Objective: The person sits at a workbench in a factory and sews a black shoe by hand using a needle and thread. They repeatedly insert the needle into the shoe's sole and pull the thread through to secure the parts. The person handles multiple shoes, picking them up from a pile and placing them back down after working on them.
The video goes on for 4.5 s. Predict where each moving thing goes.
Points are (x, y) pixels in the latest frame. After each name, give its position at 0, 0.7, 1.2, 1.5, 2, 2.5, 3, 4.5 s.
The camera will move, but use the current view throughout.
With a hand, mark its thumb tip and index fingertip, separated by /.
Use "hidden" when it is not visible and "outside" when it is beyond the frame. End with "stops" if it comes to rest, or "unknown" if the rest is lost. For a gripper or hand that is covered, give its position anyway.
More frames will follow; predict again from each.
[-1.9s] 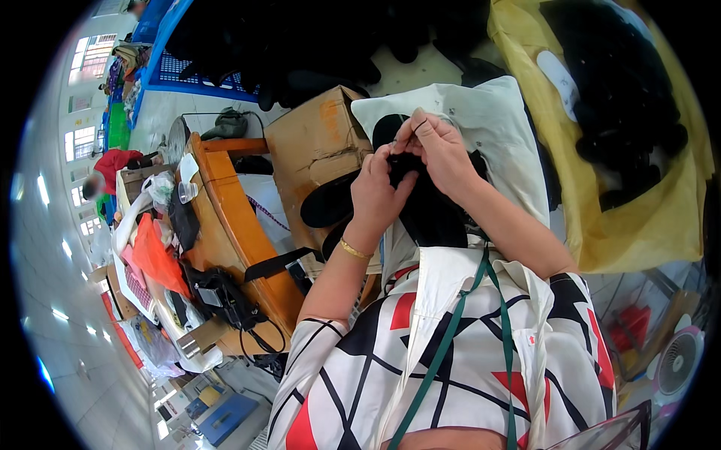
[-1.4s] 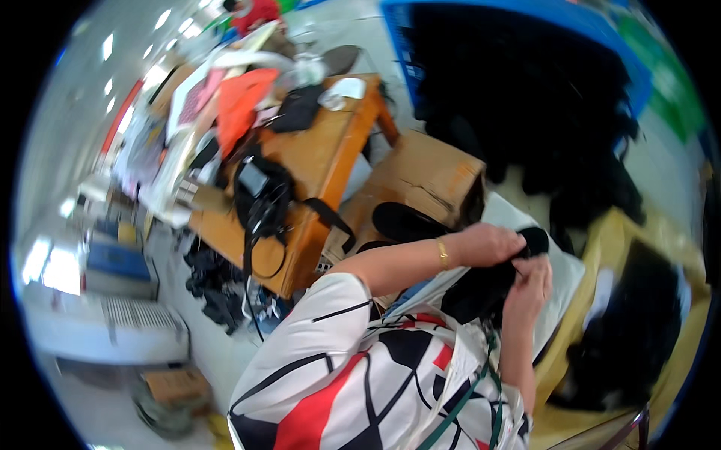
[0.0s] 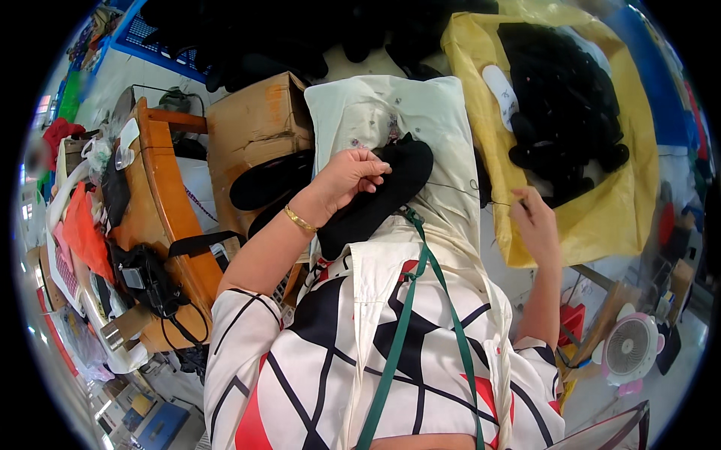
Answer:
black cloth shoe: (379, 198) (364, 203) (377, 196) (378, 195) (379, 195) (381, 197) (379, 195) (389, 190)
needle with black thread: (515, 198) (390, 159) (462, 151) (579, 185) (575, 194) (626, 256) (439, 174) (516, 154)
left hand: (385, 163)/(384, 168) (378, 161)/(376, 166) (376, 162)/(374, 168) (377, 162)/(374, 167) (390, 167)/(385, 160) (393, 168)/(384, 163) (385, 153)/(380, 154) (397, 177)/(391, 173)
right hand: (514, 207)/(516, 198) (397, 162)/(398, 160) (476, 132)/(472, 135) (595, 191)/(591, 194) (593, 206)/(587, 206) (627, 252)/(625, 248) (442, 183)/(445, 177) (529, 145)/(527, 150)

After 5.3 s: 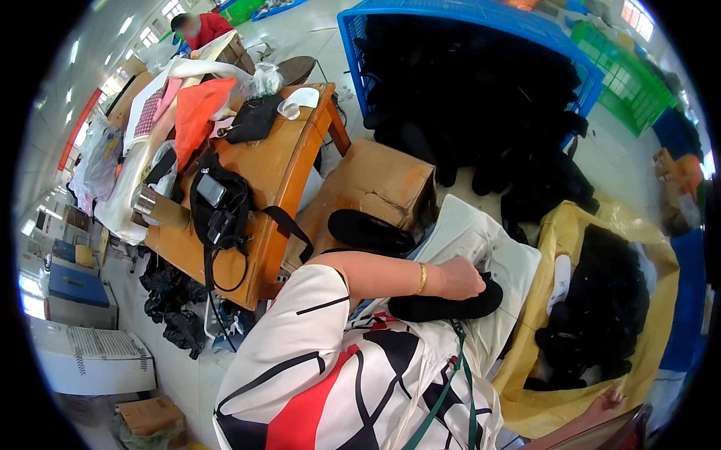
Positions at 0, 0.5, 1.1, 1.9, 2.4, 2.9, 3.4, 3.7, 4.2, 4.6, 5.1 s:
black cloth shoe: (448, 305) (446, 306) (438, 300) (442, 302) (439, 302) (446, 300) (453, 298) (467, 290) (454, 293) (621, 296) hidden
needle with black thread: (620, 389) (649, 424) (489, 300) (485, 302) (482, 295) (487, 300) (496, 319) (524, 315) (499, 318) (508, 321) (517, 324)
small thread snips: hidden hidden (454, 327) (483, 310) (478, 295) (463, 319) (456, 327) stops
left hand: (474, 294)/(467, 288) (478, 296)/(475, 294) (473, 281)/(470, 282) (475, 283)/(472, 285) (473, 284)/(471, 286) (477, 281)/(472, 282) (459, 311)/(450, 302) (458, 310)/(462, 302) (467, 304)/(451, 307) (475, 266)/(474, 263) (485, 269)/(481, 262)
right hand: (624, 396)/(617, 402) (639, 403)/(636, 402) (488, 317)/(487, 312) (481, 311)/(486, 310) (478, 299)/(484, 303) (470, 314)/(482, 308) (492, 326)/(492, 327) (524, 321)/(520, 319) (485, 319)/(482, 331) (589, 361)/(583, 353) (520, 329)/(511, 327)

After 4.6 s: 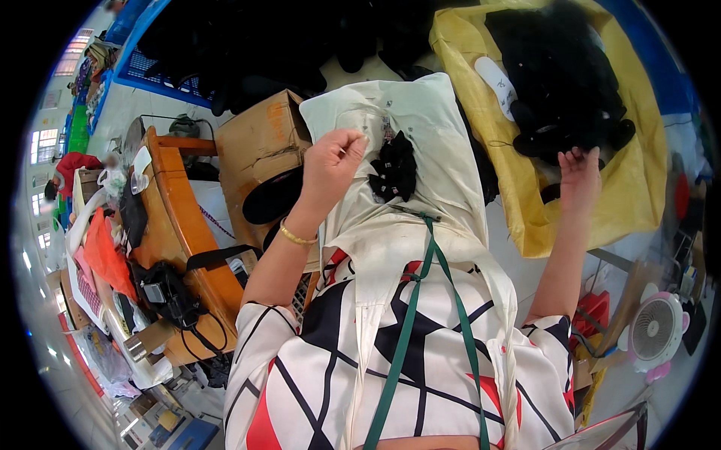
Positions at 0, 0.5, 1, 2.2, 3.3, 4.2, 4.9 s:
small black bow: hidden (389, 135) (390, 152) (379, 188) (385, 227) (390, 238) (391, 231)
needle with black thread: (458, 165) (474, 158) (412, 146) (395, 173) (391, 216) (395, 226) (400, 216)
left hand: (365, 146)/(365, 143) (395, 133)/(388, 130) (377, 149)/(378, 154) (382, 197)/(371, 183) (370, 224)/(380, 215) (376, 237)/(386, 230) (387, 237)/(390, 227)
right hand: (586, 147)/(573, 141) (481, 161)/(471, 166) (413, 147)/(409, 150) (394, 180)/(392, 181) (408, 222)/(401, 217) (403, 229)/(398, 226) (397, 223)/(391, 211)

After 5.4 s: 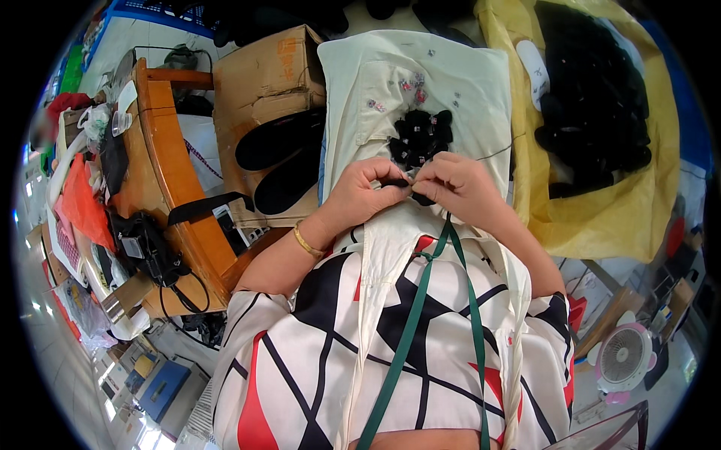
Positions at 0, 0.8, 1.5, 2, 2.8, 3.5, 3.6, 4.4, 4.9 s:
black cloth shoe: (281, 139) (281, 139) (281, 139) (286, 141) (354, 85) (369, 128) (364, 135) stops
small black bow: (409, 188) (406, 168) (382, 148) (390, 135) hidden hidden hidden hidden hidden
needle with black thread: (411, 180) (442, 157) (514, 127) (407, 138) (418, 129) (434, 111) (394, 131) (398, 137) (392, 138)
left hand: (406, 194)/(407, 187) (403, 179)/(407, 168) (380, 153)/(380, 152) (283, 147)/(283, 146) (367, 91)/(350, 118) (386, 146)/(391, 145) (393, 148)/(397, 140) (380, 133)/(382, 127) (382, 132)/(378, 123)
right hand: (419, 188)/(422, 181) (458, 150)/(453, 159) (527, 125)/(530, 118) (409, 147)/(413, 140) (417, 138)/(426, 129) (419, 125)/(421, 123) (395, 148)/(397, 144) (407, 150)/(404, 145) (405, 152)/(402, 146)

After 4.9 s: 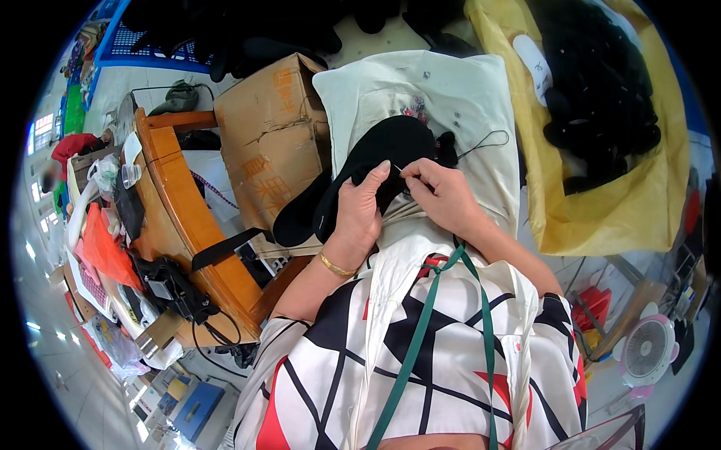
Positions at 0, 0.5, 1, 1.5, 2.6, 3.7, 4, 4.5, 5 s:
black cloth shoe: (372, 169) (374, 171) (372, 170) (371, 170) (367, 159) (430, 141) (428, 141) (421, 135) (422, 135)
needle with black thread: (399, 169) (400, 173) (401, 171) (399, 172) (445, 146) (641, 232) (537, 184) (435, 169) (432, 173)
left hand: (387, 165)/(382, 155) (391, 171)/(388, 164) (387, 167)/(384, 161) (385, 164)/(386, 163) (405, 170)/(397, 171) (430, 180)/(420, 166) (416, 169)/(419, 170) (413, 166)/(422, 171) (412, 165)/(420, 170)
right hand: (413, 182)/(410, 176) (410, 181)/(408, 181) (411, 181)/(409, 176) (408, 180)/(407, 173) (451, 154)/(450, 160) (653, 229)/(650, 229) (550, 166)/(548, 156) (446, 176)/(444, 170) (447, 182)/(442, 173)

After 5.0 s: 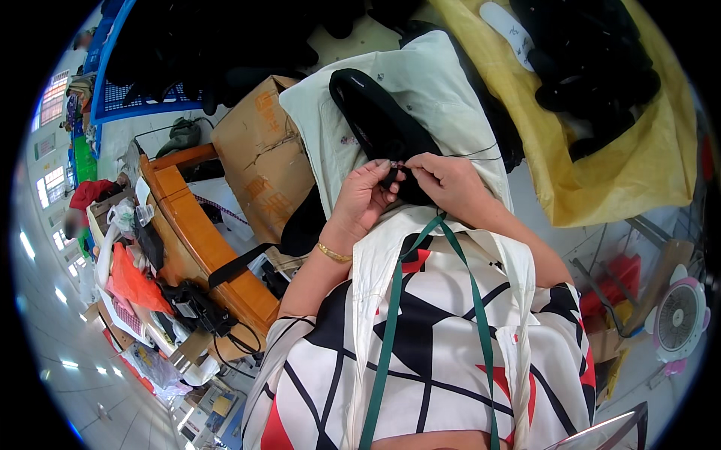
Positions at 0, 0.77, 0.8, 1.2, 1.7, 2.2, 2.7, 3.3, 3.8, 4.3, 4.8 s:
black cloth shoe: (383, 130) (385, 129) (385, 129) (382, 127) (382, 125) (382, 126) (381, 134) (375, 143) stops
small black bow: (395, 172) (411, 169) (411, 170) (414, 167) (415, 167) (414, 165) (384, 166) (381, 180) (383, 199) stops
needle with black thread: (403, 165) (416, 167) (416, 167) (420, 167) (424, 167) (419, 172) (392, 159) (366, 185) (659, 123) (662, 141) (389, 181)
left hand: (385, 161)/(394, 164) (404, 169)/(402, 165) (405, 170)/(402, 165) (408, 169)/(405, 161) (409, 169)/(406, 163) (411, 172)/(411, 165) (384, 170)/(383, 166) (389, 184)/(384, 180) (380, 204)/(380, 194) stops
right hand: (420, 171)/(414, 163) (422, 172)/(423, 171) (421, 172)/(423, 171) (426, 172)/(426, 171) (432, 172)/(425, 174) (425, 178)/(409, 161) (408, 158)/(394, 151) (367, 184)/(379, 184) (672, 121)/(673, 137) (674, 142)/(670, 144) (403, 185)/(400, 180)

